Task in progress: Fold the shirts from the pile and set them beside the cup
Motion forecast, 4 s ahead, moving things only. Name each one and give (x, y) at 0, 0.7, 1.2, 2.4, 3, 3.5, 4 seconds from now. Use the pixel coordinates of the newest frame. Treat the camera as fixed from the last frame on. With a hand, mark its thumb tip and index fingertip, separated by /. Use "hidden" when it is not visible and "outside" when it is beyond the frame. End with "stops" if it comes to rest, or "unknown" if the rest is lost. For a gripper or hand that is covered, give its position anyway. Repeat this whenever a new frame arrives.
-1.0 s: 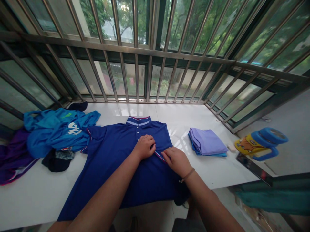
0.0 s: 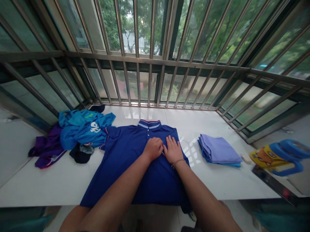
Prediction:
left hand: (161, 145)/(163, 146) (112, 140)/(109, 145) (108, 158)/(113, 150) (106, 156)/(109, 155) (112, 154)/(113, 149) (107, 152)/(111, 153) (108, 153)/(109, 154)
right hand: (164, 146)/(166, 138) (164, 145)/(166, 137) (164, 145)/(166, 138) (124, 125)/(123, 123) (121, 124)/(121, 122) (111, 161)/(115, 153) (139, 133)/(140, 132)

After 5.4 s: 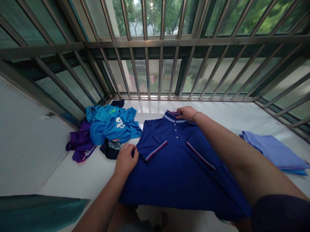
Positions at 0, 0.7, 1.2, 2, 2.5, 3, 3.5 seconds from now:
navy polo shirt with striped trim: (177, 161) (179, 168) (175, 167) (175, 167) (175, 166) (177, 166) (182, 176)
left hand: (136, 149)/(137, 150) (132, 144)/(133, 147) (161, 117)/(155, 121) (161, 125)/(158, 123) (161, 126)/(156, 124) (148, 122)/(146, 121) (127, 182)/(127, 180)
right hand: (176, 118)/(177, 114) (186, 122)/(186, 123) (203, 121)/(203, 122) (189, 126)/(191, 125) (190, 130)/(192, 126) (211, 127)/(209, 126) (253, 191)/(245, 192)

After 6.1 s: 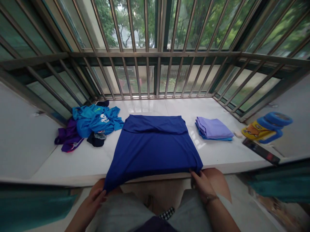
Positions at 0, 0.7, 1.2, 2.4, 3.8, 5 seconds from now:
navy polo shirt with striped trim: (155, 147) (156, 155) (156, 165) (156, 144) (159, 150) (158, 148)
left hand: (109, 186)/(107, 190) (107, 176)/(107, 179) unknown
right hand: (190, 169)/(191, 169) (209, 178)/(204, 173) (212, 196)/(212, 196) (180, 114)/(179, 114) (210, 159)/(209, 160) (192, 122)/(192, 120)

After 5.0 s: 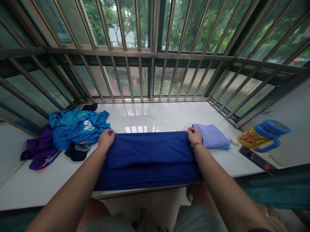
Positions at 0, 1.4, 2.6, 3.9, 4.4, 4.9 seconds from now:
navy polo shirt with striped trim: (150, 159) (153, 159) (152, 153) (129, 156) (126, 157) (125, 159)
left hand: (114, 131)/(113, 132) (98, 192)/(101, 186) (109, 163)/(104, 168) (96, 157)/(107, 165) (100, 166)/(98, 167) (104, 173)/(102, 179)
right hand: (187, 128)/(187, 126) (197, 165)/(199, 165) (189, 151)/(196, 154) (108, 161)/(103, 160) (107, 156)/(110, 156) (111, 137)/(113, 138)

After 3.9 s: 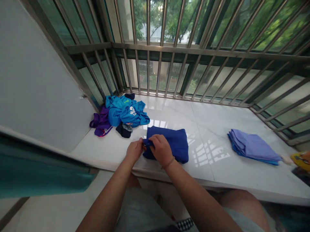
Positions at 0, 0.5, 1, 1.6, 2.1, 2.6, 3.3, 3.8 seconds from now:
navy polo shirt with striped trim: (168, 144) (167, 144) (165, 145) (165, 145) (165, 145) (162, 145) (162, 146) (168, 158)
left hand: (142, 138)/(147, 147) (146, 146)/(141, 146) (150, 152)/(148, 156) (154, 138)/(155, 135) (162, 139)/(155, 131) (159, 140)/(151, 133) (142, 175)/(144, 172) (149, 167)/(157, 170)
right hand: (152, 143)/(148, 141) (152, 139)/(152, 140) (153, 124)/(152, 125) (169, 123)/(170, 125) (176, 123)/(175, 124) (168, 133)/(171, 127) (175, 164)/(172, 151) (187, 174)/(178, 166)

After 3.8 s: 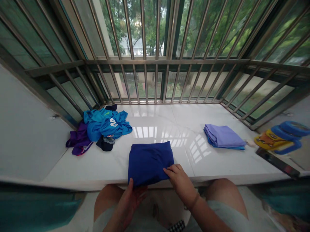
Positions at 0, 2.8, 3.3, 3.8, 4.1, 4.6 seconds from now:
navy polo shirt with striped trim: (151, 163) (227, 135) stops
bright blue T-shirt with white logo: (110, 126) (110, 126) (111, 125) (113, 126) (154, 164) (157, 157)
left hand: (133, 177)/(142, 178) (112, 132)/(115, 135) (110, 127)/(111, 130) (124, 131)/(122, 136) (150, 222)/outside (153, 207)/(149, 191)
right hand: (170, 175)/(161, 169) (195, 163)/(192, 156) (196, 163)/(192, 156) (196, 162)/(193, 156) (172, 174)/(171, 158) (158, 187)/(153, 182)

